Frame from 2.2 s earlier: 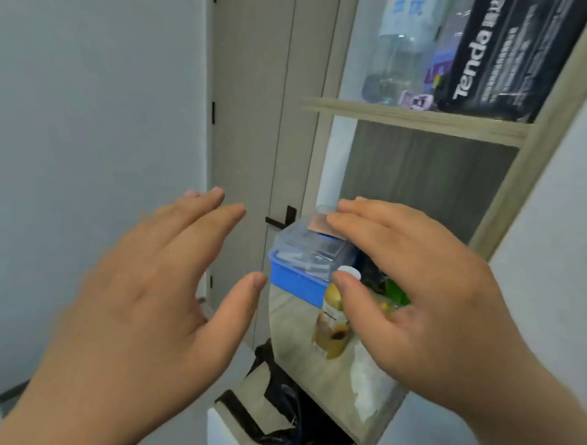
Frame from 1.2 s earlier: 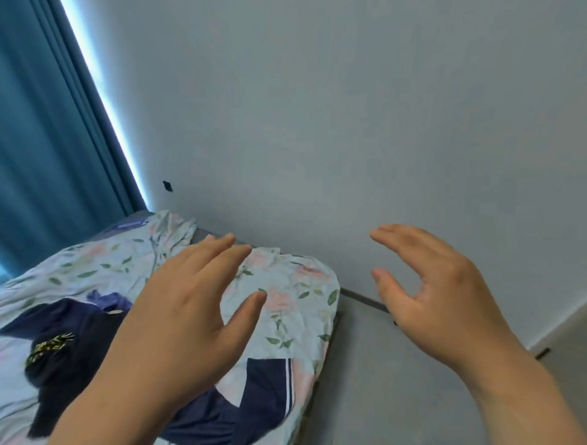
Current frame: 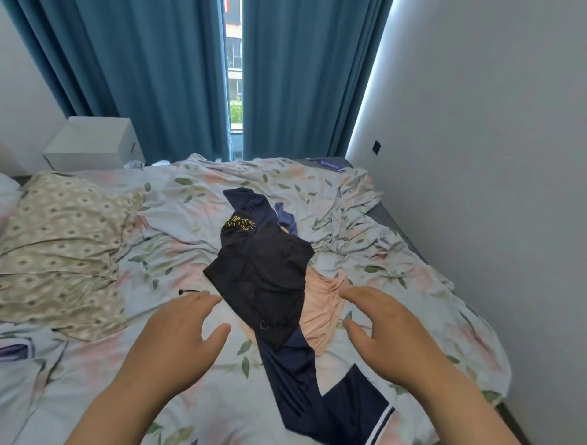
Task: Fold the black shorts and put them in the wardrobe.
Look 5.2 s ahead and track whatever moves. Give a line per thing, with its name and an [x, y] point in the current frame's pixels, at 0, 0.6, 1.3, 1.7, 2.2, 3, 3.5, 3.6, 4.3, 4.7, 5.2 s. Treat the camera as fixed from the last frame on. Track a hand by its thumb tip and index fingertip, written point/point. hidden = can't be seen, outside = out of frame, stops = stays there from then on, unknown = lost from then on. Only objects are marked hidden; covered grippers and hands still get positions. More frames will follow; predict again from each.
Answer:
black shorts with yellow print: [261, 275] [261, 275] [272, 275] [290, 265] [325, 254] [506, 277] outside outside [507, 264] [439, 279] [393, 292]
left hand: [228, 317]/[223, 286] [255, 329]/[257, 331] [249, 327]/[247, 312] [264, 296]/[260, 282] [262, 271]/[263, 269] [396, 183]/[419, 167] [452, 239]/[453, 234] [454, 253]/[459, 250] [385, 284]/[389, 284] [353, 279]/[357, 281] [331, 253]/[326, 252]
right hand: [346, 320]/[337, 289] [297, 331]/[293, 319] [283, 323]/[275, 324] [331, 295]/[320, 299] [392, 221]/[394, 220] outside outside outside [498, 278]/[495, 275] [436, 272]/[435, 271] [396, 261]/[399, 249]

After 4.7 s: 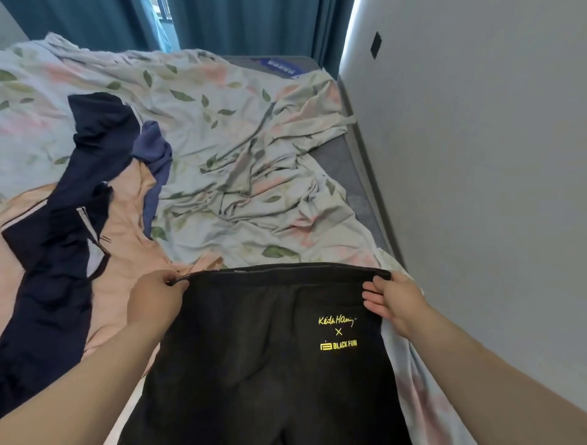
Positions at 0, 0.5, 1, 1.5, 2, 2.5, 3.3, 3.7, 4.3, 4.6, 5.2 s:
black shorts with yellow print: [273, 362] [272, 312] [281, 313] [313, 336] [299, 348] [235, 362] [198, 337] [199, 348] [197, 363] [231, 379] outside
left hand: [184, 281]/[187, 286] [196, 218]/[190, 215] [279, 296]/[268, 269] [363, 250]/[337, 234] [338, 242]/[325, 232] [229, 233]/[231, 229] [158, 244]/[166, 244] [144, 388]/[135, 362] outside outside outside
right hand: [374, 279]/[373, 276] [322, 241]/[337, 219] [357, 298]/[366, 280] [374, 329]/[383, 314] unknown

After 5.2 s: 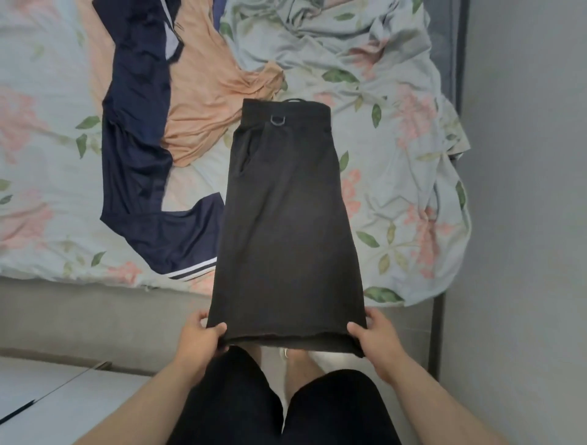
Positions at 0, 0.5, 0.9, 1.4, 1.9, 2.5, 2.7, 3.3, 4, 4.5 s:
black shorts with yellow print: [286, 229] [289, 222] [290, 196] [292, 188] [292, 191] [291, 223] [290, 223] [292, 183] [291, 195] [290, 193]
left hand: [223, 325]/[219, 316] [215, 276]/[226, 267] [210, 165]/[238, 165] [231, 150]/[218, 139] [261, 211]/[252, 214] [247, 261]/[251, 261] [242, 250]/[242, 254] [245, 157]/[235, 143] [279, 191]/[271, 167] [252, 184]/[238, 189]
right hand: [348, 322]/[351, 311] [368, 280]/[358, 272] [376, 165]/[346, 165] [359, 162]/[354, 163] [328, 213]/[336, 219] [333, 266]/[330, 259] [339, 258]/[339, 257] [339, 164]/[347, 154] [304, 192]/[316, 171] [332, 193]/[358, 188]

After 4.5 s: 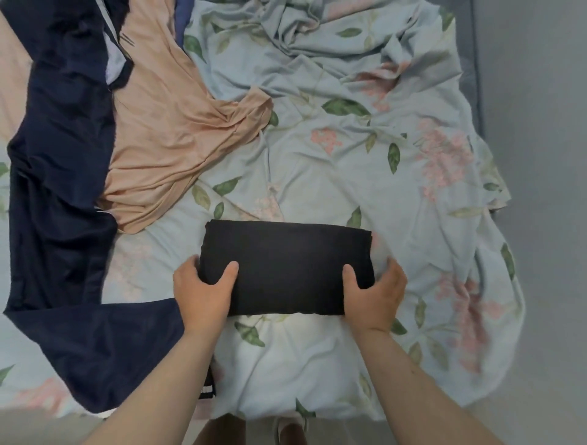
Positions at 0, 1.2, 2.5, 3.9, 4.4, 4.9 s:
black shorts with yellow print: [287, 268] [270, 281] hidden hidden hidden hidden
left hand: [234, 260]/[214, 263] [135, 298]/[158, 249] unknown
right hand: [344, 266]/[376, 256] [401, 287]/[376, 248] unknown

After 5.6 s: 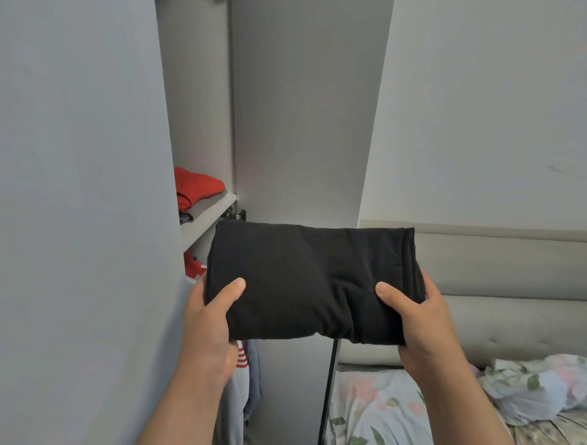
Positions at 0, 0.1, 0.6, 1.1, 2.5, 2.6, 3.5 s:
black shorts with yellow print: [314, 283] [306, 267] [268, 205] [229, 167] [190, 161] [184, 165] [177, 169]
left hand: [241, 279]/[226, 259] [240, 264]/[224, 244] [220, 214]/[211, 198] [197, 178]/[171, 170] [183, 149]/[156, 126] [179, 152]/[149, 137] [191, 170]/[150, 162]
right hand: [375, 286]/[384, 260] [362, 270]/[371, 247] [303, 205]/[311, 183] [280, 169]/[271, 147] [183, 134]/[174, 127] [178, 146]/[168, 142] [193, 164]/[181, 161]

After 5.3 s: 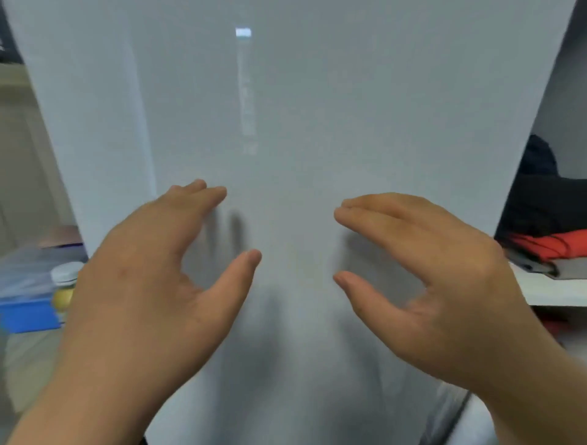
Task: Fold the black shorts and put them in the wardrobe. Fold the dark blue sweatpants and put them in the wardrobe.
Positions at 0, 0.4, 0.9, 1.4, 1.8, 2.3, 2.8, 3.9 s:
left hand: [263, 258]/[230, 179] [28, 331]/outside outside unknown
right hand: [346, 263]/[346, 211] [114, 308]/[97, 240] outside outside unknown

